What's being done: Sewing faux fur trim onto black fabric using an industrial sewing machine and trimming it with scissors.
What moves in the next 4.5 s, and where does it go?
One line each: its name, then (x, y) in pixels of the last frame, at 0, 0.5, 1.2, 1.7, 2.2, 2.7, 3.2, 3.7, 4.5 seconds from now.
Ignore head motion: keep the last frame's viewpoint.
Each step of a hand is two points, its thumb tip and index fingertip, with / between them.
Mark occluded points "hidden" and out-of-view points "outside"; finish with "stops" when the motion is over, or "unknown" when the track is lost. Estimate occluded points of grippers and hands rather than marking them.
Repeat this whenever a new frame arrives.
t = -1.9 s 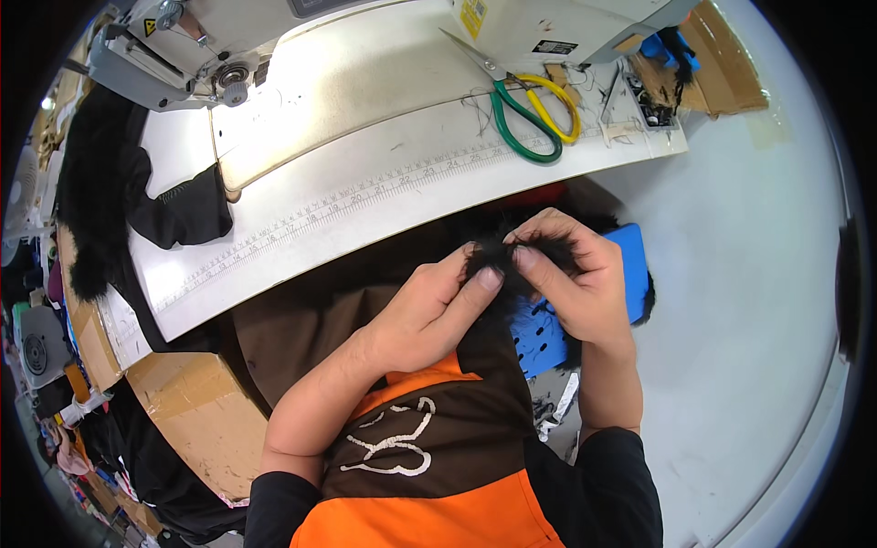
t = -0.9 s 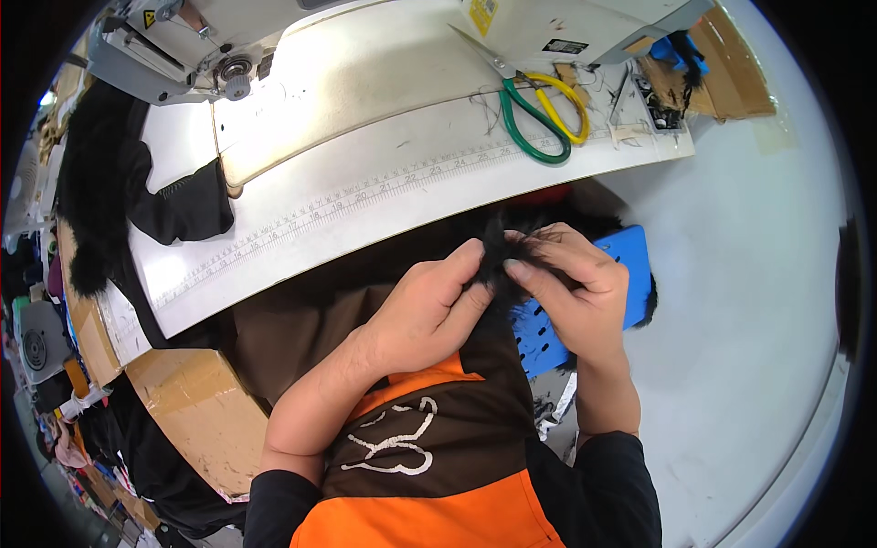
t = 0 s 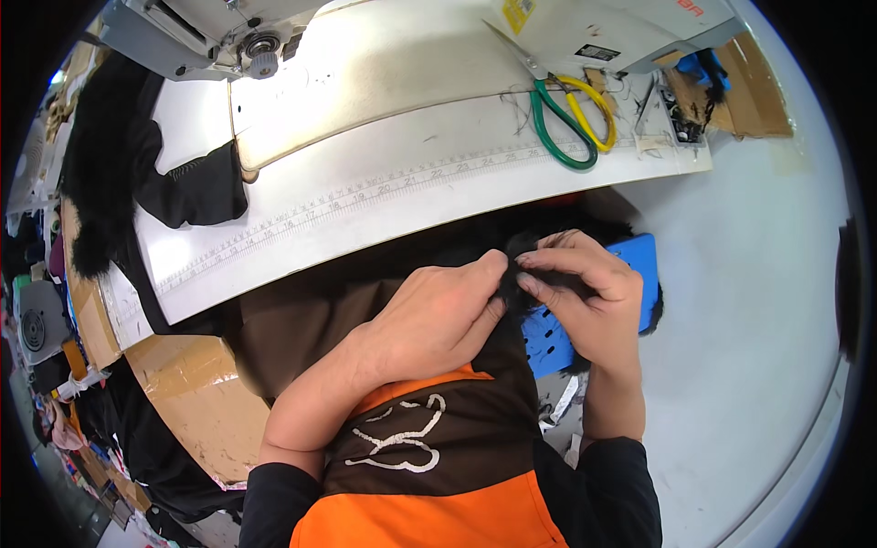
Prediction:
black faux fur strip: (518, 269) (467, 226) (420, 207) (425, 204) (422, 204) (424, 194) (369, 220) (323, 237) (302, 245)
left hand: (497, 303)/(487, 287) (442, 268)/(456, 236) (391, 236)/(405, 204) (393, 233)/(406, 197) (393, 228)/(405, 195) (399, 218)/(410, 186) (291, 271)/(293, 247) (228, 289)/(225, 274) (206, 292)/(198, 276)
right hand: (521, 286)/(527, 257) (474, 247)/(477, 223) (446, 230)/(433, 200) (444, 244)/(441, 205) (462, 214)/(435, 187) (469, 198)/(447, 181) (503, 186)/(473, 174) (514, 187)/(486, 173) (531, 191)/(509, 181)

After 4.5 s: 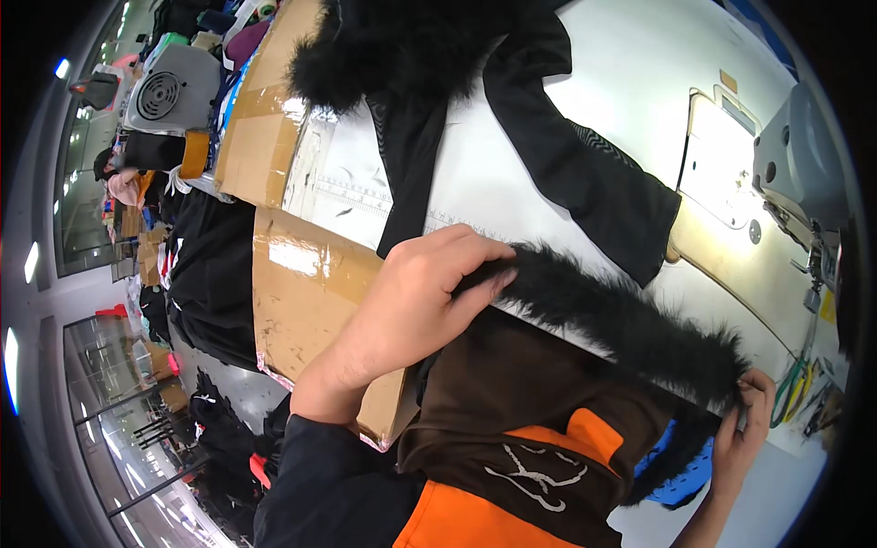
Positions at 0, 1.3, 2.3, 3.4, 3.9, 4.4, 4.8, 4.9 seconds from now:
green and yellow scissors: (793, 384) hidden (718, 416) (724, 396) (726, 392) (737, 385) (734, 392) (732, 418)
black faux fur strip: (617, 318) (742, 274) (739, 276) (737, 276) (741, 278) (733, 274) (705, 282) (638, 338)
left hand: (498, 276)/(506, 254) (718, 272)/(716, 257) (719, 279)/(715, 268) (720, 284)/(716, 272) (727, 286)/(722, 272) (726, 282)/(724, 271) (721, 274)/(715, 261) (716, 259)/(708, 246)
right hand: (739, 407)/(740, 393) (794, 330)/(814, 303) (709, 419)/(701, 391) (710, 404)/(704, 369) (705, 406)/(707, 369) (721, 386)/(709, 378) (713, 396)/(706, 387) (705, 434)/(713, 405)

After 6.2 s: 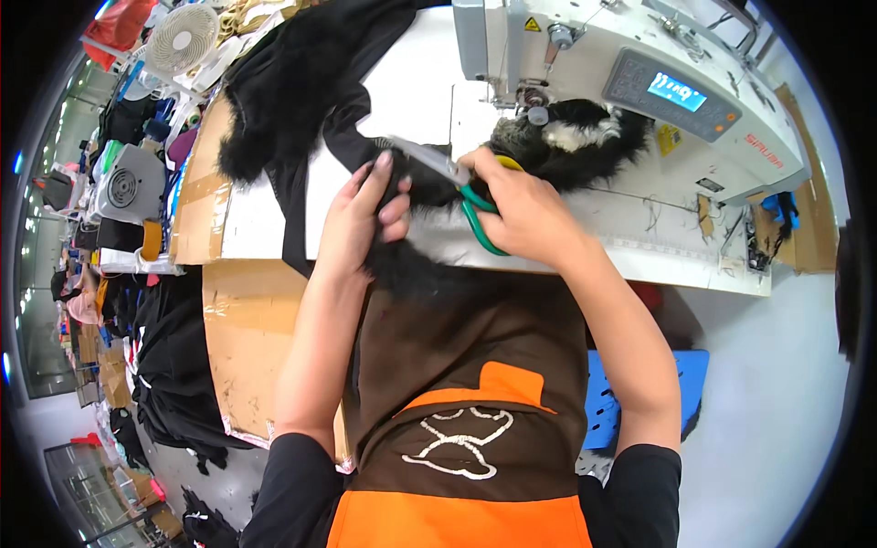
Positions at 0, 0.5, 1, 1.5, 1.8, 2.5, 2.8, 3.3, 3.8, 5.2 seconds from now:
green and yellow scissors: (466, 185) (591, 147) (563, 232) (597, 197) (582, 188) (708, 215) (728, 248) (756, 289) (768, 267) (693, 224)
black faux fur strip: (400, 260) (440, 284) (506, 225) (529, 215) (527, 208) (440, 214) (364, 188) (362, 221) (405, 238) (566, 276)
short black fur piece with cord: hidden hidden hidden (557, 219) (543, 227) (662, 201) (683, 204) (722, 236) (749, 231) (738, 229)
left hand: (387, 154)/(399, 165) (450, 198)/(459, 208) (490, 146)/(505, 147) (514, 103)/(521, 102) (493, 95)/(498, 90) (415, 91)/(431, 97) (328, 65)/(342, 59) (376, 132)/(394, 121) (435, 170)/(451, 160) (546, 276)/(558, 258)
right hand: (476, 207)/(468, 167) (596, 165)/(587, 132) (529, 252)/(549, 219) (554, 221)/(570, 186) (560, 212)/(562, 177) (680, 216)/(679, 188) (711, 241)/(713, 218) (733, 277)/(743, 261) (754, 249)/(767, 252) (592, 282)/(592, 265)

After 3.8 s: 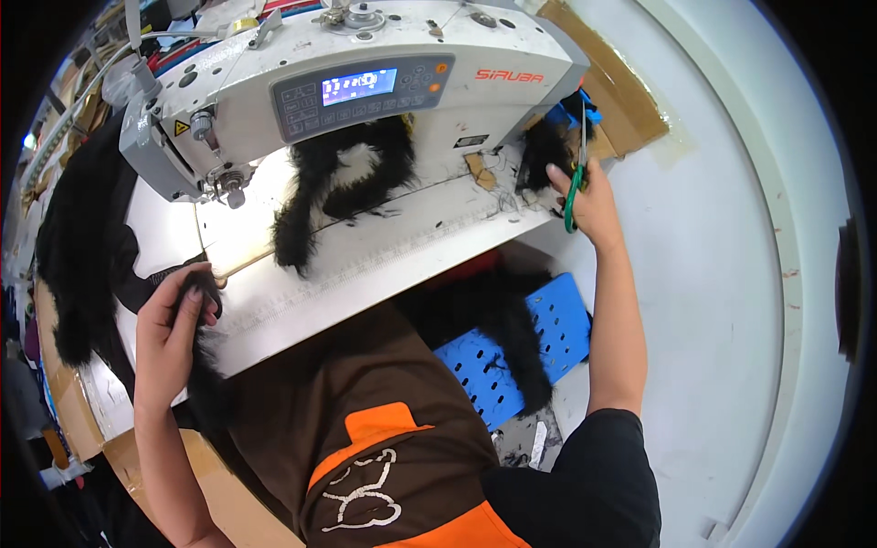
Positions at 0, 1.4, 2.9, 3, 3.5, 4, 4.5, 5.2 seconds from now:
green and yellow scissors: (578, 175) (470, 188) stops
black faux fur strip: (206, 363) (355, 316) (344, 302) (341, 303) (288, 324) (264, 335) (263, 332) (250, 337)
short black fur piece with cord: (543, 153) (521, 163) stops
left hand: (197, 289)/(208, 268) (337, 326)/(338, 305) (319, 321)/(327, 295) (319, 319)/(326, 294) (223, 370)/(218, 349) (195, 379)/(187, 374) (193, 373)/(185, 370) (180, 369)/(165, 349)
right hand: (554, 168)/(573, 161) (383, 306)/(376, 290) (364, 341)/(357, 290) (364, 340)/(357, 290) (383, 320)/(371, 271) (389, 314)/(380, 263) (394, 313)/(385, 262) (366, 327)/(360, 273)

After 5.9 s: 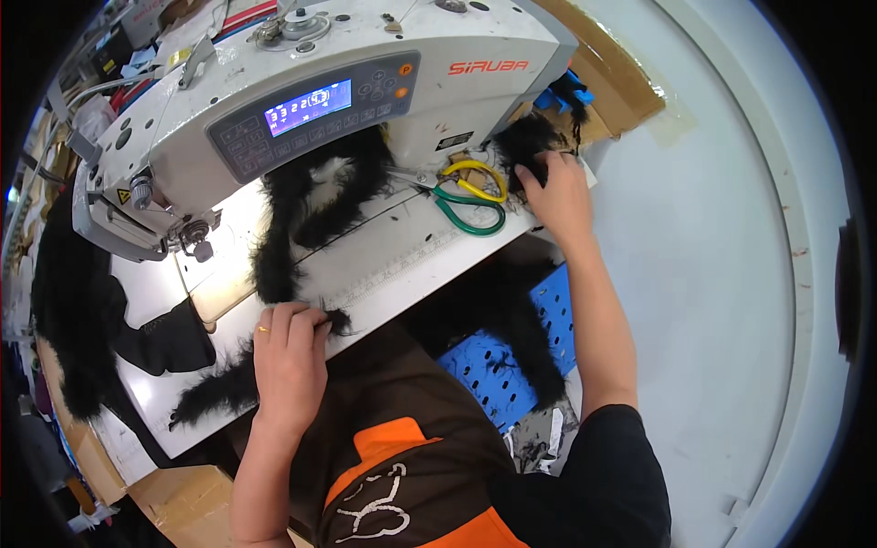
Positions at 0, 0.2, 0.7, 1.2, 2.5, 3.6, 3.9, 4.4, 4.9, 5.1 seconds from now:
black faux fur strip: (240, 381) (237, 380) (223, 384) (246, 383) (226, 383) (230, 381) (225, 373) stops
short black fur piece with cord: (526, 145) (535, 150) (594, 106) (329, 332) (254, 263) (245, 261) (258, 255) (237, 256) (251, 248) (257, 248)
left hand: (320, 327)/(320, 314) (308, 328)/(306, 315) (283, 323)/(279, 309) (331, 326)/(332, 305) (226, 299)/(221, 280) (229, 284)/(224, 277) (223, 266)/(215, 269) (221, 265)/(214, 267) stops
right hand: (525, 165)/(538, 158) (546, 136)/(554, 139) (628, 127)/(617, 114) (396, 370)/(379, 363) (292, 249)/(284, 234) (259, 266)/(258, 254) (286, 258)/(292, 244) (275, 247)/(258, 242) (288, 236)/(266, 219) (293, 241)/(266, 216)

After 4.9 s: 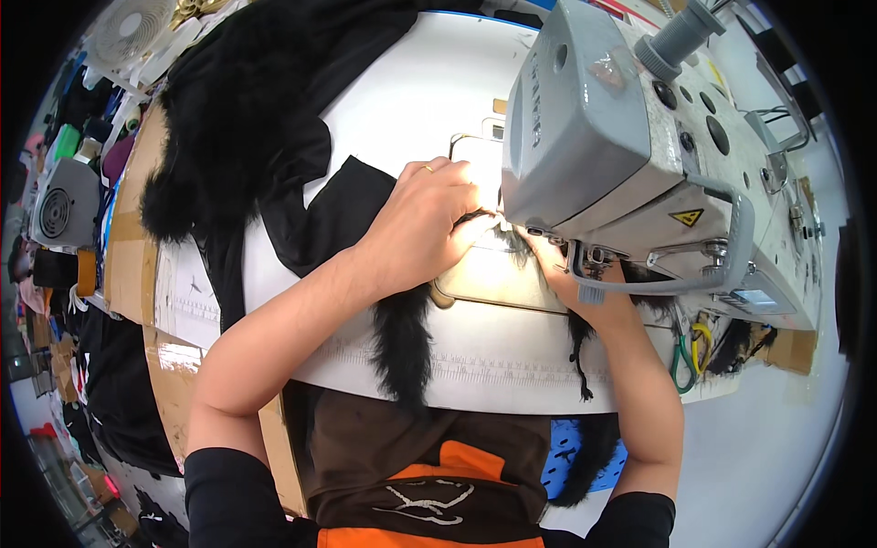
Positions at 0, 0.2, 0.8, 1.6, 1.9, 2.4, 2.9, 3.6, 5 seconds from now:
short black fur piece with cord: (521, 244) (520, 244) (521, 251) (525, 264) (524, 262) (527, 257) (521, 256) (519, 259) (540, 269)
left hand: (477, 226)/(474, 222) (477, 226)/(473, 222) (477, 228)/(467, 223) (475, 252)/(467, 242) (484, 256)/(477, 245) (484, 234)/(476, 223) stops
right hand: (542, 250)/(534, 216) (536, 253)/(533, 211) (542, 248)/(535, 223) (544, 268)/(530, 251) (528, 258)/(518, 239) (537, 248)/(530, 229) (538, 254)/(528, 237) (521, 251)/(527, 236) (551, 256)/(525, 225)

